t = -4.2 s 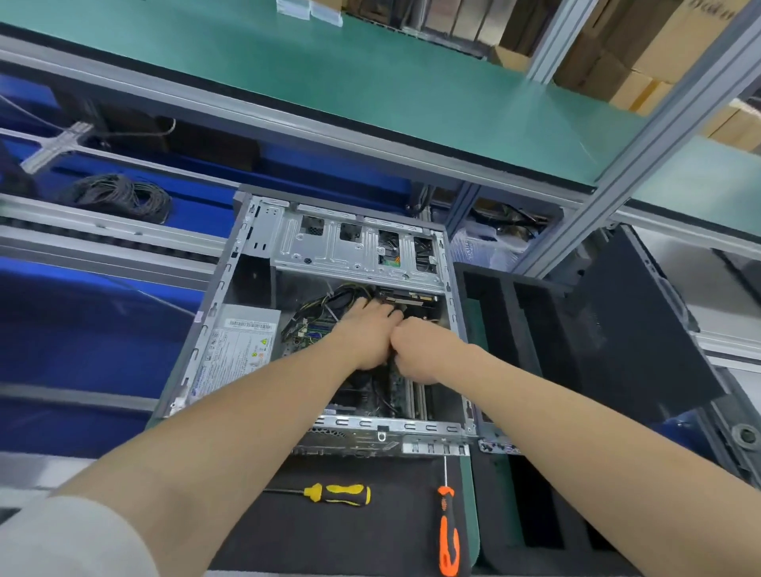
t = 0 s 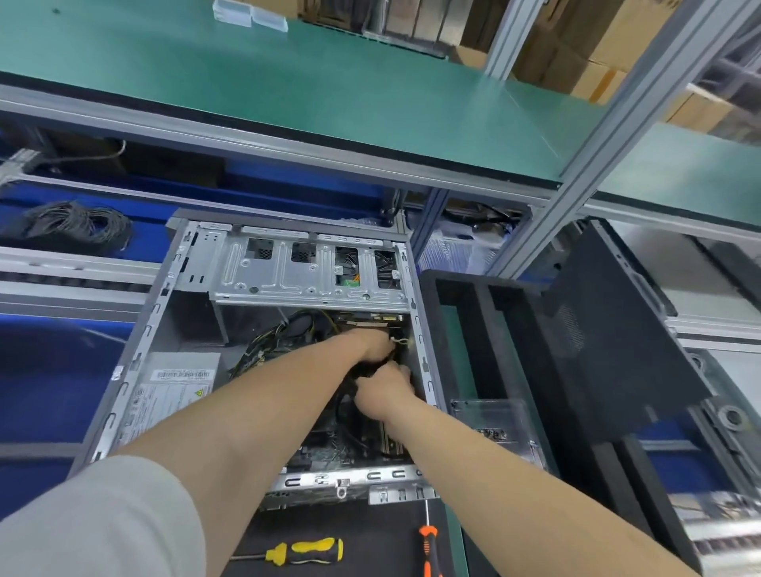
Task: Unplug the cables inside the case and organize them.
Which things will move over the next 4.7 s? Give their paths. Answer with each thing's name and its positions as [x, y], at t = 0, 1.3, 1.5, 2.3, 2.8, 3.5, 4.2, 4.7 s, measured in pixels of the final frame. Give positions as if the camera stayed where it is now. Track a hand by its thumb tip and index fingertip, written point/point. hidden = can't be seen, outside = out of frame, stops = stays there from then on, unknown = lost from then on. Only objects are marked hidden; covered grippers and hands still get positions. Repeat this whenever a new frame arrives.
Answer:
black cable bundle: [360, 372] [359, 385] [363, 381] [366, 376] [365, 373] [364, 373] [358, 358] [353, 354]
left hand: [386, 341]/[376, 357] [352, 395]/[369, 358] [344, 393]/[365, 367] [346, 386]/[336, 390] [349, 387]/[341, 387] [347, 389]/[339, 390] [346, 393]/[348, 362] [347, 394]/[351, 360]
right hand: [360, 382]/[390, 366] [378, 382]/[385, 375] [383, 371]/[387, 358] [390, 367]/[382, 363] [389, 364]/[383, 362] [388, 366]/[378, 363] [382, 361]/[368, 353] [389, 365]/[362, 355]

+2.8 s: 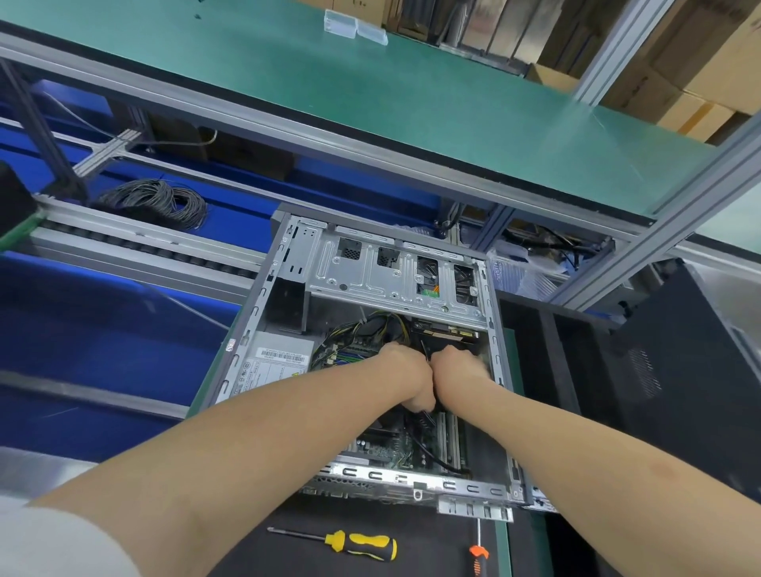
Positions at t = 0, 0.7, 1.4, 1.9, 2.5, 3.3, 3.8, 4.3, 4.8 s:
black cable bundle: [430, 383] [430, 383] [423, 367] [419, 363] [415, 356] [414, 354] [434, 387] [432, 438] [430, 438]
left hand: [415, 394]/[407, 393] [414, 396]/[405, 396] [411, 399]/[411, 369] [411, 401]/[415, 368] [412, 402]/[413, 369] [413, 400]/[416, 369] [428, 398]/[417, 395] [422, 462]/[406, 447] [430, 416]/[432, 424]
right hand: [454, 379]/[446, 375] [453, 380]/[441, 375] [447, 374]/[432, 364] [454, 380]/[425, 364] [445, 374]/[422, 365] [447, 376]/[427, 365] [450, 373]/[460, 385] [465, 451]/[461, 441] [466, 455]/[451, 444]

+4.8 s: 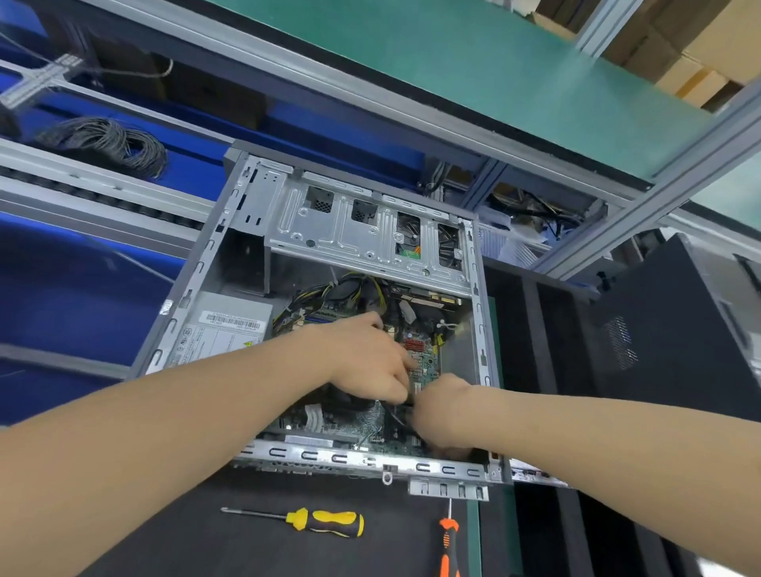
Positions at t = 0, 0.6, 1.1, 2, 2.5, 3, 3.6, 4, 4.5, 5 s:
black cable bundle: [404, 410] [406, 417] [408, 405] [401, 315] [372, 335] [377, 347] [366, 339] [374, 344] [387, 347] [385, 350]
left hand: [405, 389]/[407, 396] [398, 400]/[387, 384] [386, 406]/[380, 400] [340, 319]/[387, 321] [313, 307]/[364, 299] [392, 362]/[367, 336] [360, 343]/[366, 321] [374, 345]/[366, 299] [391, 352]/[365, 317] [385, 350]/[367, 317]
right hand: [442, 428]/[426, 415] [442, 426]/[434, 423] [444, 421]/[438, 411] [430, 331]/[403, 320] [391, 362]/[376, 339] [408, 379]/[373, 341] [400, 327]/[381, 313] [388, 313]/[391, 330] [398, 314]/[395, 324] [400, 316]/[394, 322]

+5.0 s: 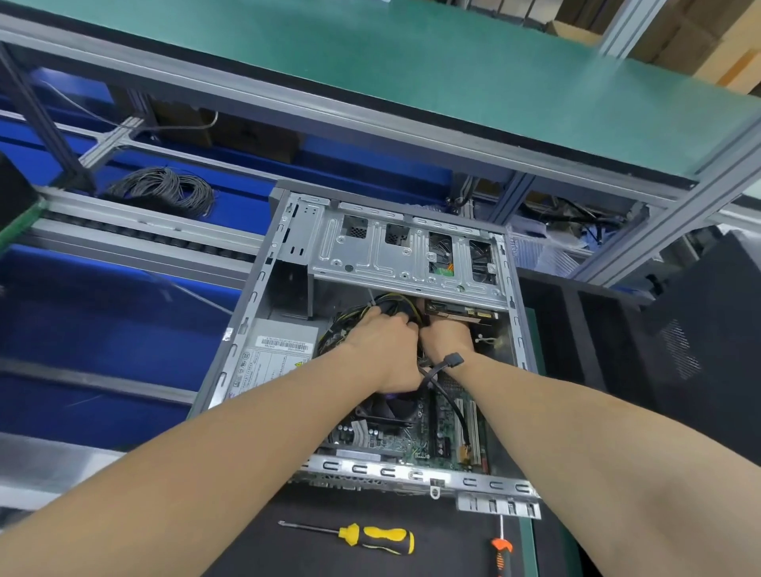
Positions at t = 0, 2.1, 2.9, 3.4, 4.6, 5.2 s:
black cable bundle: [424, 366] [418, 350] [420, 350] [406, 360] [399, 356] [401, 355]
left hand: [424, 366]/[404, 335] [437, 366]/[395, 324] [440, 365]/[393, 335] [422, 371]/[388, 327] [415, 381]/[385, 326] [415, 376]/[384, 327]
right hand: [437, 332]/[431, 338] [420, 329]/[412, 333] [442, 324]/[437, 336] [414, 317]/[423, 318] [414, 329]/[411, 314] [412, 327]/[413, 317]

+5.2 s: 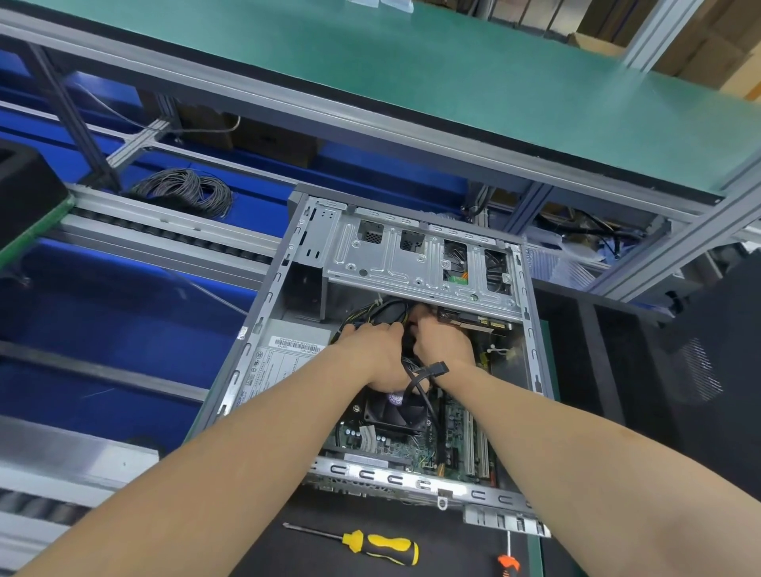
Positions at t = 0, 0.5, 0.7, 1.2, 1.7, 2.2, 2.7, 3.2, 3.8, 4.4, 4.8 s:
black cable bundle: [411, 362] [411, 360] [410, 360] [406, 364] [406, 367] [407, 371] [410, 370] [409, 368] [401, 366] [391, 360] [392, 354]
left hand: [425, 384]/[396, 333] [429, 394]/[398, 329] [422, 406]/[395, 332] [403, 362]/[395, 357] [399, 343]/[386, 330] [399, 343]/[383, 331] [399, 344]/[383, 329] [400, 345]/[382, 333] [393, 350]/[354, 322] stops
right hand: [423, 335]/[424, 324] [432, 342]/[427, 319] [432, 338]/[432, 344] [408, 328]/[416, 321] [396, 331]/[416, 326] [404, 328]/[413, 335] [401, 329]/[413, 322] [414, 324]/[414, 310] [405, 332]/[388, 328] [358, 311]/[361, 319] [344, 316]/[357, 318]

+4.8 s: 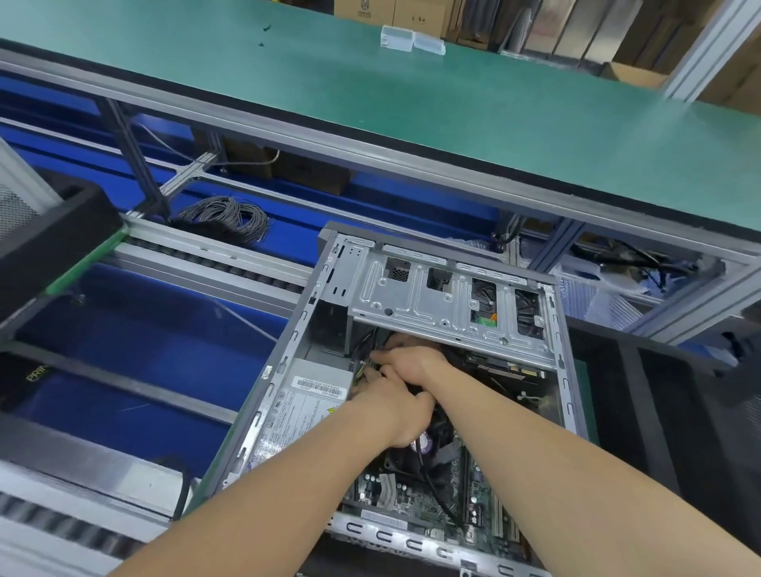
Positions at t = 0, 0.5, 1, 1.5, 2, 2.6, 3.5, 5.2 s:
black cable bundle: [416, 395] [415, 395] [416, 390] [425, 398] [436, 405] [459, 350] [546, 190] [707, 431]
left hand: [420, 392]/[381, 358] [418, 393]/[383, 362] [417, 390]/[380, 360] [405, 375]/[398, 367] [399, 425]/[452, 376] [443, 350]/[468, 308] [509, 186]/[531, 180] [689, 436]/[713, 435]
right hand: [368, 352]/[381, 355] [373, 353]/[384, 356] [384, 334]/[390, 346] [422, 354]/[419, 365] [413, 477]/[449, 393] [464, 367]/[475, 349] [575, 284]/[563, 239] [714, 445]/[723, 417]

